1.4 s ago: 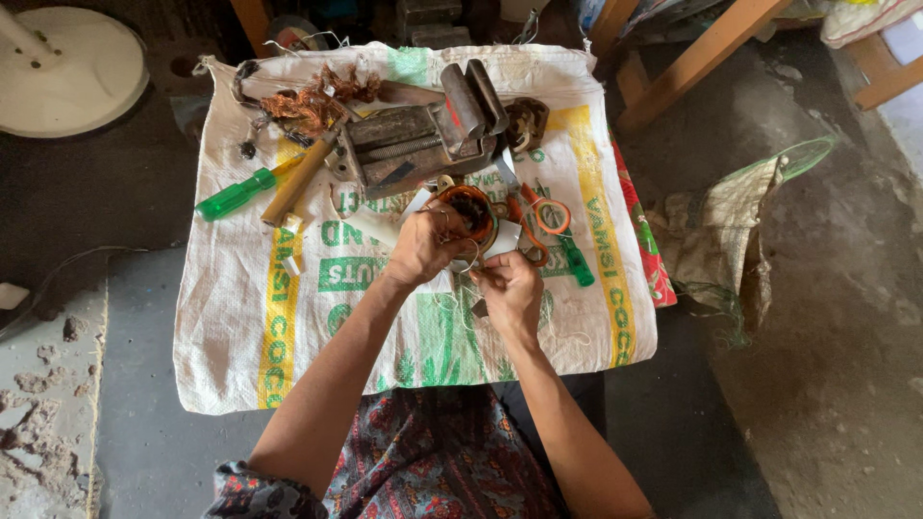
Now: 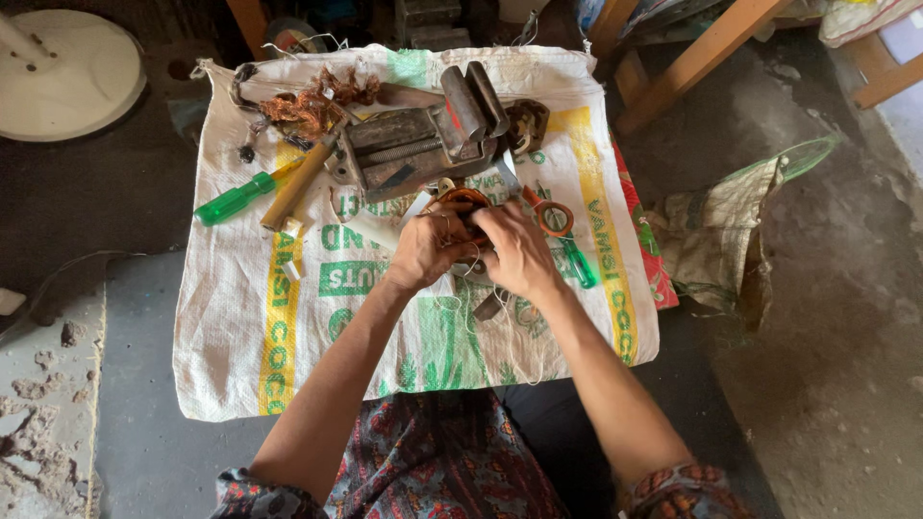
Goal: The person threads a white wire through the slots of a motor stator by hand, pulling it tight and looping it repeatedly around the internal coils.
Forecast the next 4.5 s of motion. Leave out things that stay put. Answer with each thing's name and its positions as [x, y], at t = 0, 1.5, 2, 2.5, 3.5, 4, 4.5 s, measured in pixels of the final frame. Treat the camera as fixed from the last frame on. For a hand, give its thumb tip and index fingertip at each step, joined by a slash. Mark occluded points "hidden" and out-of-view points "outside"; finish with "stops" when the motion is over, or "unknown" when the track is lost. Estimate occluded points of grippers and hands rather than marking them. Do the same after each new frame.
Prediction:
white wire: [470, 296] [485, 272] [505, 249] [488, 272] [473, 265] stops
right hand: [487, 248]/[478, 220] [517, 226]/[501, 198] [542, 234]/[531, 224] [506, 251]/[511, 237] [490, 259]/[488, 257] [468, 266]/[484, 257] [477, 268]/[477, 268]

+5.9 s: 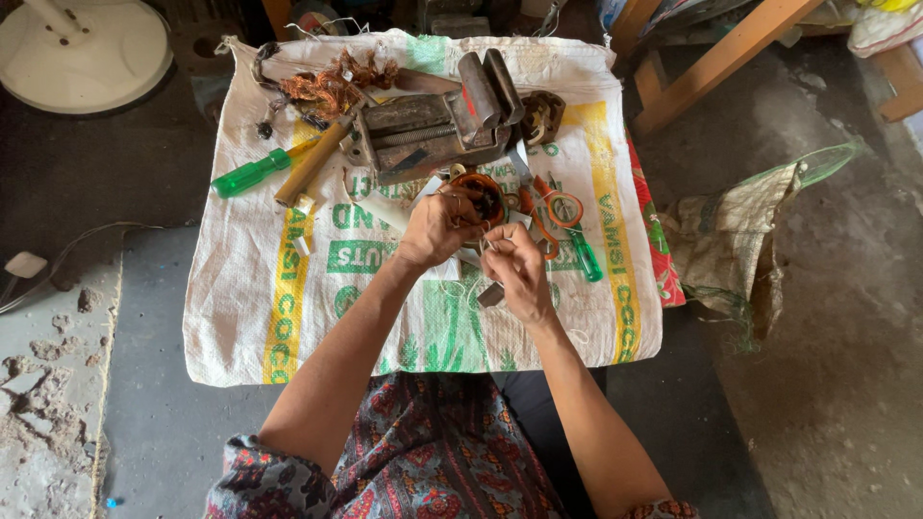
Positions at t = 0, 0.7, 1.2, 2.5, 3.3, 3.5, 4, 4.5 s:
white wire: [480, 257] [493, 270] [495, 275] [528, 249] [526, 226] [520, 237] [497, 252] [512, 233]
right hand: [488, 247]/[487, 241] [504, 238]/[499, 223] [519, 248]/[516, 236] [632, 262]/[633, 252] [571, 176]/[571, 167] [561, 193]/[560, 175] [508, 248]/[516, 229] [549, 246]/[557, 243]

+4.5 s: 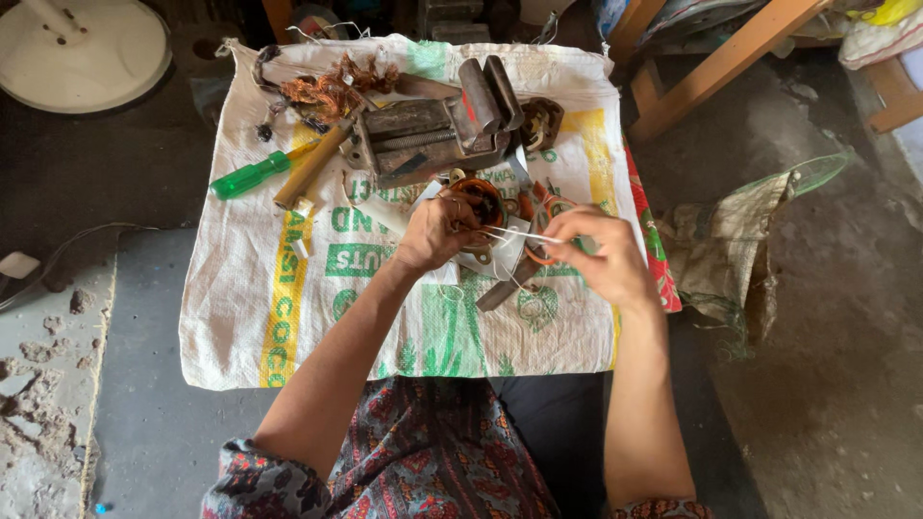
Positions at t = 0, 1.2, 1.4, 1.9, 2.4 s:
white wire: [512, 238] [525, 257] [525, 249] [538, 245] [531, 242]
right hand: [549, 251]/[557, 248] [571, 273]/[577, 271] [554, 257]/[574, 260] [554, 266]/[552, 255] [532, 265]/[536, 249]

